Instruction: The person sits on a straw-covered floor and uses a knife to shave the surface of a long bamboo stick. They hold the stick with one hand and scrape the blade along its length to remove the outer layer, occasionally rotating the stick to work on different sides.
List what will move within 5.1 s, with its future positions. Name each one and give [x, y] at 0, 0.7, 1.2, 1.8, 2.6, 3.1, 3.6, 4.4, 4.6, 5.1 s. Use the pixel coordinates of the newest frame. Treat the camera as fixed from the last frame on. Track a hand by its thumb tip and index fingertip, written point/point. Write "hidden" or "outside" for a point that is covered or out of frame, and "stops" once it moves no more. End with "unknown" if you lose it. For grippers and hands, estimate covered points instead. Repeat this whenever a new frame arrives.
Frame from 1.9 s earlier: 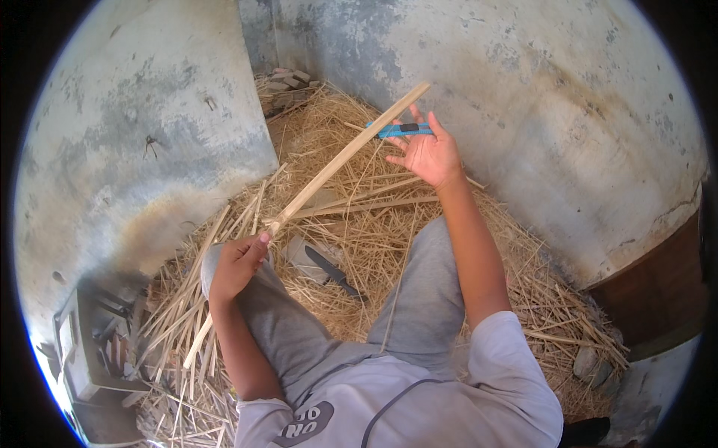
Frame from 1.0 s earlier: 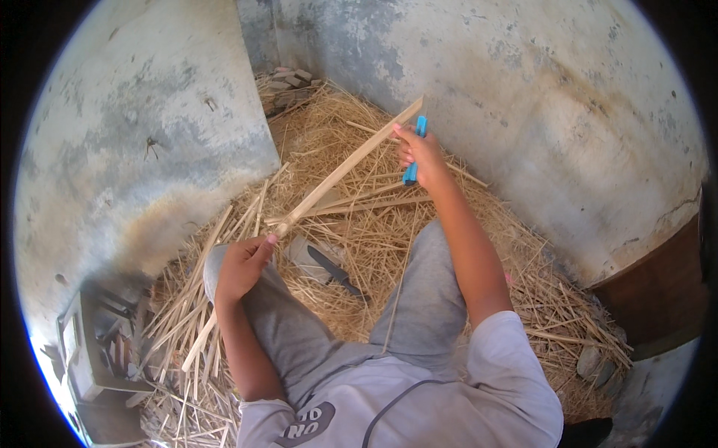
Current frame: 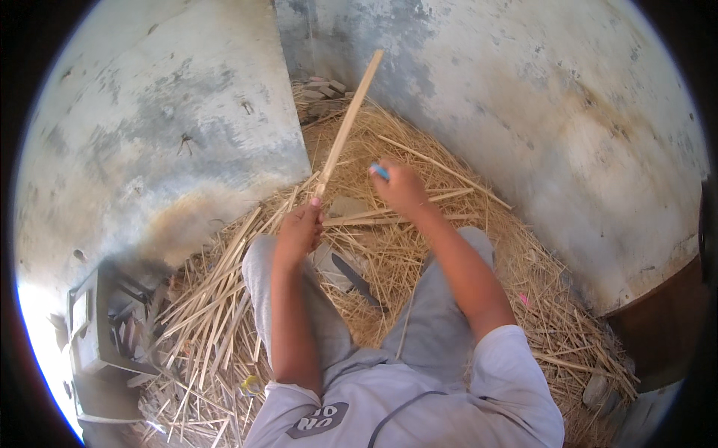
long bamboo stick: [334, 155] [331, 164] [336, 155] [376, 178] [330, 176] [345, 172] [346, 177] [365, 204] [348, 196] [348, 177]
blue utility knife: [381, 171] [341, 186] [345, 175] [416, 130] [369, 173] [353, 188] [360, 162] [438, 133] [486, 147] [358, 198]
left hand: [316, 199]/[319, 221] [316, 201]/[322, 221] [322, 198]/[324, 221] [338, 233]/[336, 259] [311, 219]/[306, 245] [326, 208]/[322, 234] [331, 208]/[326, 232] [321, 256]/[314, 284] [301, 268]/[295, 295] [322, 227]/[328, 256]
right hand: [376, 170]/[382, 170] [339, 187]/[345, 185] [351, 166]/[351, 166] [421, 123]/[418, 131] [362, 171]/[366, 180] [351, 187]/[352, 183] [362, 162]/[368, 164] [446, 135]/[449, 138] [480, 152]/[481, 161] [363, 201]/[362, 197]

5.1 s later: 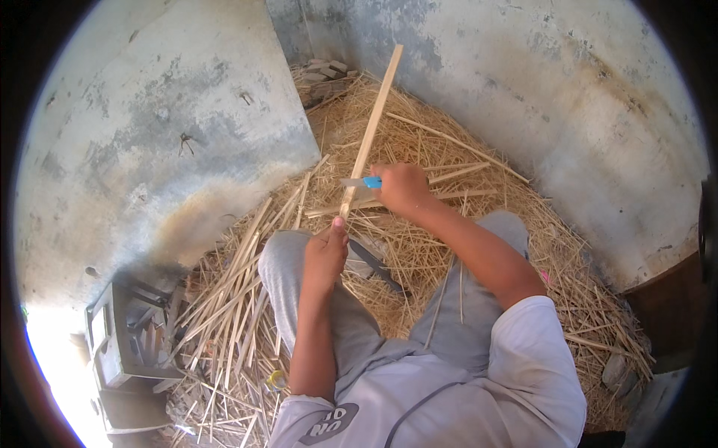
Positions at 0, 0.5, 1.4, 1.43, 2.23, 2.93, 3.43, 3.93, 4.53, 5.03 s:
long bamboo stick: [360, 162] [373, 154] [335, 243] [331, 234] [428, 178] [438, 151] [487, 190] [414, 159] [439, 189] [426, 183]
blue utility knife: [372, 183] [384, 167] [510, 134] [504, 135] [451, 116] [436, 190] [531, 96] [501, 142] [449, 189] [422, 241]
left hand: [337, 219]/[345, 248] [347, 218]/[352, 240] [319, 338]/[331, 357] [318, 326]/[330, 347] [395, 249]/[397, 283] [407, 241]/[407, 276] [428, 280]/[425, 299] [383, 260]/[386, 294] [402, 281]/[400, 305] [397, 276]/[397, 303]
right hand: [377, 186]/[376, 181] [394, 160]/[396, 160] [501, 128]/[500, 136] [495, 130]/[495, 137] [433, 123]/[433, 131] [427, 176]/[433, 183] [506, 89]/[505, 100] [494, 135]/[497, 137] [435, 190]/[439, 189] [413, 229]/[422, 232]

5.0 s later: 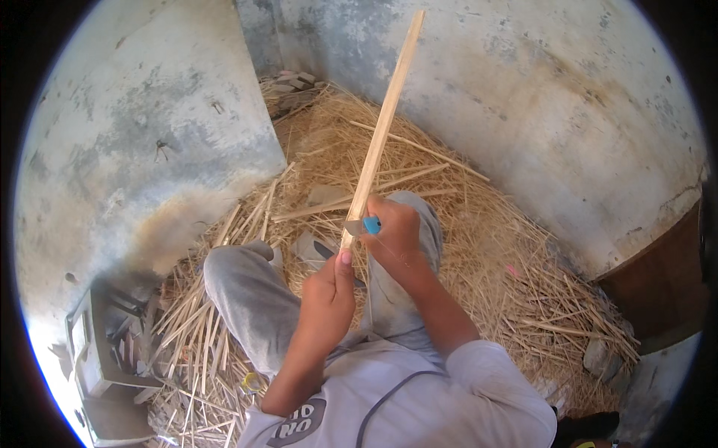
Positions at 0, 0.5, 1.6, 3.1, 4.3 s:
long bamboo stick: [369, 170] [378, 159] [349, 188] [342, 195] [336, 188]
blue utility knife: [371, 225] [381, 197] [358, 214] [355, 228] [347, 224]
left hand: [346, 254]/[350, 283] [353, 255]/[355, 277] [342, 266]/[338, 272] [334, 275]/[329, 267] [327, 272]/[325, 288]
right hand: [362, 215]/[370, 217] [379, 171]/[385, 183] [367, 207]/[371, 208] [366, 222]/[371, 222] [353, 208]/[360, 210]

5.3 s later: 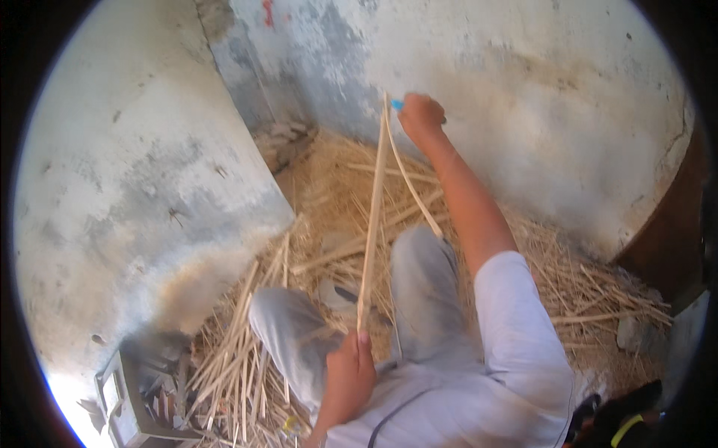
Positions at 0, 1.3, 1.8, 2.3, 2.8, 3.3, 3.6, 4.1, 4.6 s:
long bamboo stick: [371, 241] [368, 220] [357, 227] [341, 227] [340, 240] [340, 233] [347, 238] [343, 256] [330, 245]
blue utility knife: [397, 105] [376, 274] [366, 267] [351, 264] [371, 228] [352, 254] [365, 167] [384, 154] [348, 188]
left hand: [366, 332]/[366, 346] [359, 306]/[365, 327] [358, 300]/[359, 321] [348, 300]/[351, 318] [339, 323]/[345, 343] [341, 315]/[348, 337] [344, 326]/[351, 348] [329, 343]/[339, 359] [324, 329]/[337, 345]
right hand: [406, 110]/[410, 110] [383, 271]/[386, 267] [373, 253]/[378, 257] [351, 247]/[357, 255] [362, 229]/[369, 236] [359, 242]/[362, 245] [377, 172]/[379, 174] [378, 165]/[385, 174] [343, 194]/[347, 191]

